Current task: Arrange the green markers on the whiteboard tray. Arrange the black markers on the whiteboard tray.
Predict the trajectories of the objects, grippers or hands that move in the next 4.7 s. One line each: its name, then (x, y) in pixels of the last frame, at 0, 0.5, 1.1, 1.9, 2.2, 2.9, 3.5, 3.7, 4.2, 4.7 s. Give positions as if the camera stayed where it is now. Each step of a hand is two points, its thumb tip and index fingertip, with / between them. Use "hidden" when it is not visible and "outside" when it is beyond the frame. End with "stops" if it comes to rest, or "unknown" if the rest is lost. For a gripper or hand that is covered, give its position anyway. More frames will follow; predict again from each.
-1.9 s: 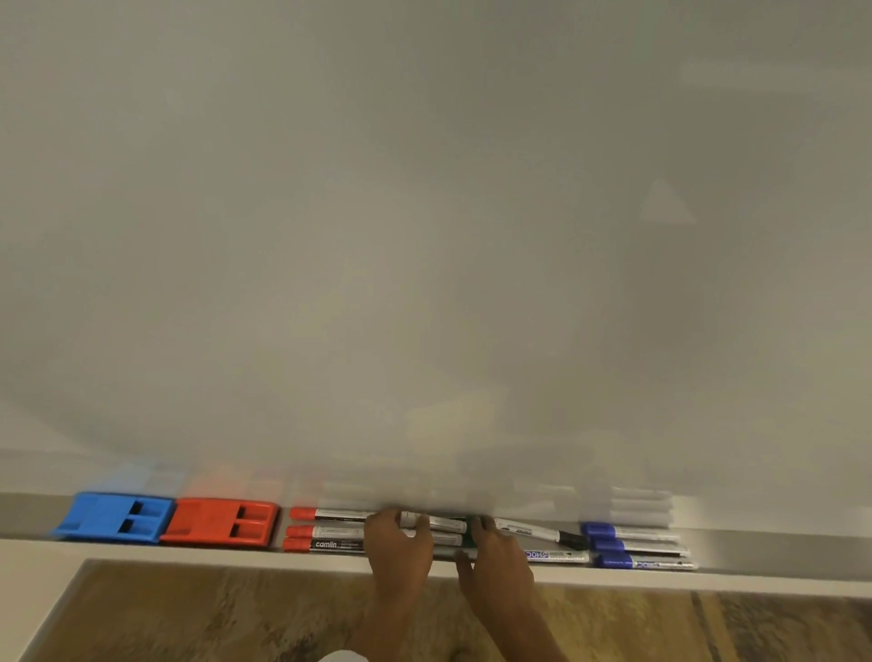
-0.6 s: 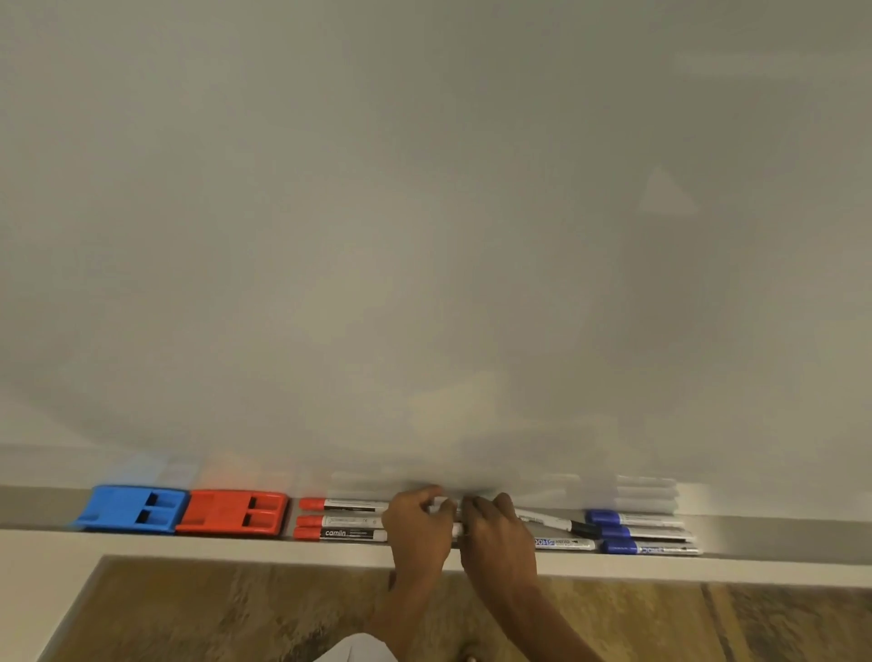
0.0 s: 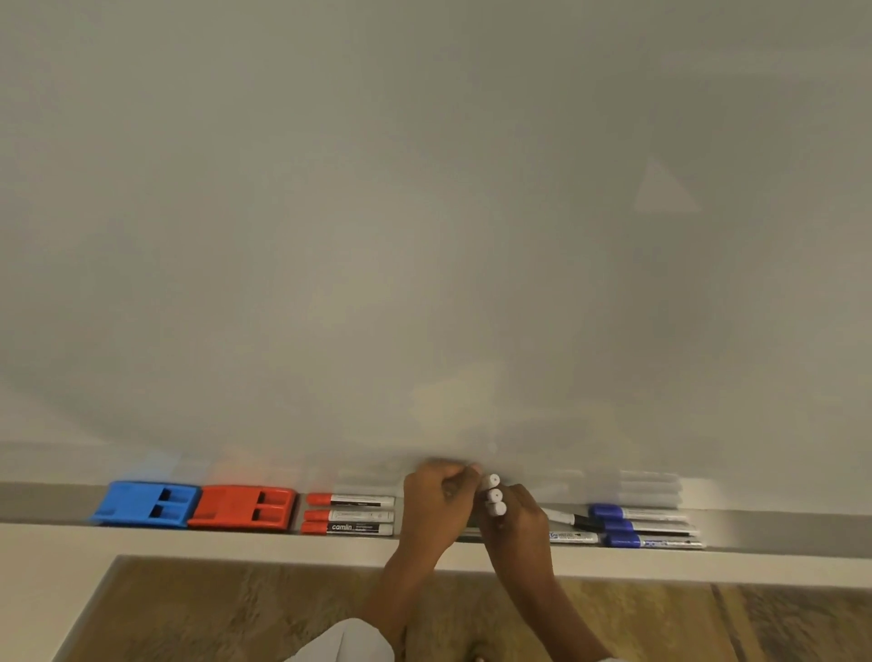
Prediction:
bunch of green-capped markers: (490, 497) (494, 501) (454, 502) (446, 500) (447, 505) (452, 514) (463, 509) (465, 508) (467, 501) (467, 501)
black-capped marker: (461, 536) (461, 536) (461, 536) (461, 536) (461, 536) (461, 536) (461, 536) (461, 529) (468, 526) (487, 506)
left hand: (477, 465)/(481, 482) (448, 488)/(437, 484) (443, 481)/(439, 494) (444, 501)/(431, 508) (445, 502)/(427, 509) (453, 530)/(421, 511) (443, 529)/(417, 507) (440, 527)/(420, 508) (440, 521)/(439, 512) (442, 495)/(438, 492)
right hand: (483, 499)/(485, 504) (498, 488)/(495, 488) (469, 496)/(466, 501) (481, 517)/(493, 503) (489, 522)/(504, 508) (482, 555)/(492, 520) (476, 555)/(492, 526) (480, 557)/(495, 530) (489, 556)/(496, 530) (563, 550)/(551, 520)

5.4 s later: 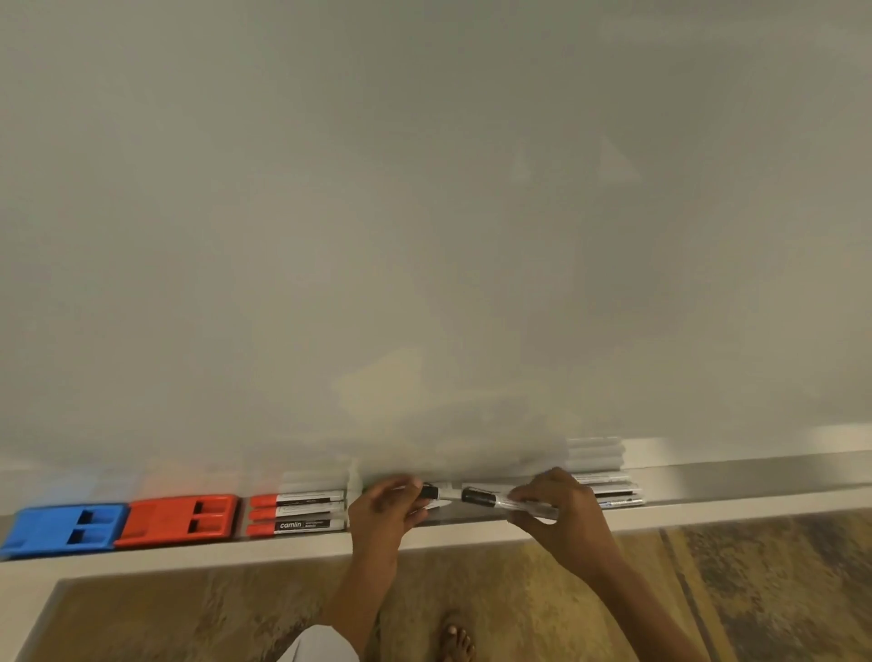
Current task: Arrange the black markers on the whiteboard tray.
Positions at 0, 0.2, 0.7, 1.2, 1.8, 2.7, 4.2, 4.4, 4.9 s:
black-capped marker: (456, 494) (474, 499) (480, 510) (465, 507) (445, 503) (466, 522) (484, 512) (488, 513) (499, 512)
black-capped marker with blue lettering: (510, 504) (479, 486) (475, 488) (451, 487) (428, 485) (452, 501) (464, 498) (470, 497) (490, 490)
black-capped marker: hidden hidden hidden (516, 488) (518, 492) (494, 516) (493, 501) (495, 502) (501, 500)
left hand: (419, 488)/(413, 480) (434, 493)/(426, 475) (446, 499)/(440, 473) (421, 505)/(421, 488) (398, 501)/(400, 488) (428, 515)/(429, 497) (431, 520)/(433, 504) (437, 520)/(441, 503) (450, 504)/(460, 500)
right hand: (511, 521)/(510, 498) (482, 497)/(480, 477) (476, 497)/(471, 487) (517, 485)/(512, 479) (523, 500)/(518, 487) (504, 508)/(501, 459) (508, 493)/(534, 478) (510, 496)/(540, 471) (517, 492)/(533, 476)

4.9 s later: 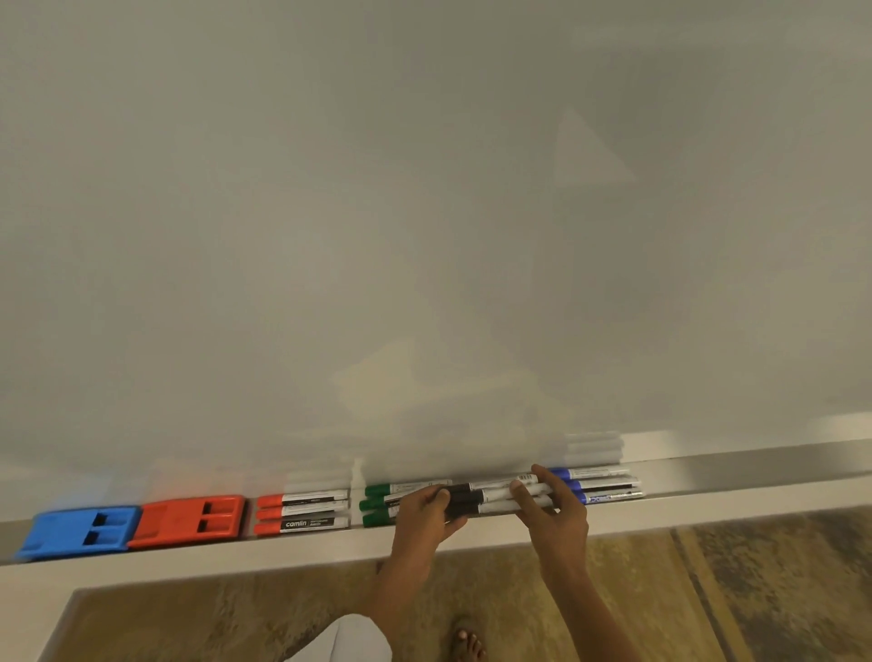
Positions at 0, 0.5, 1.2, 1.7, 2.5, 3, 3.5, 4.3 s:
left hand: (451, 499)/(459, 495) (476, 478)/(480, 482) (434, 512)/(423, 485) (451, 553)/(422, 507) (444, 546)/(415, 502) (437, 548)/(410, 503) stops
right hand: (515, 486)/(531, 470) (524, 478)/(543, 469) (510, 505)/(523, 472) (475, 550)/(498, 509) (520, 515)/(553, 468) (554, 528)/(586, 477) (551, 532)/(577, 477) (540, 532)/(568, 482)

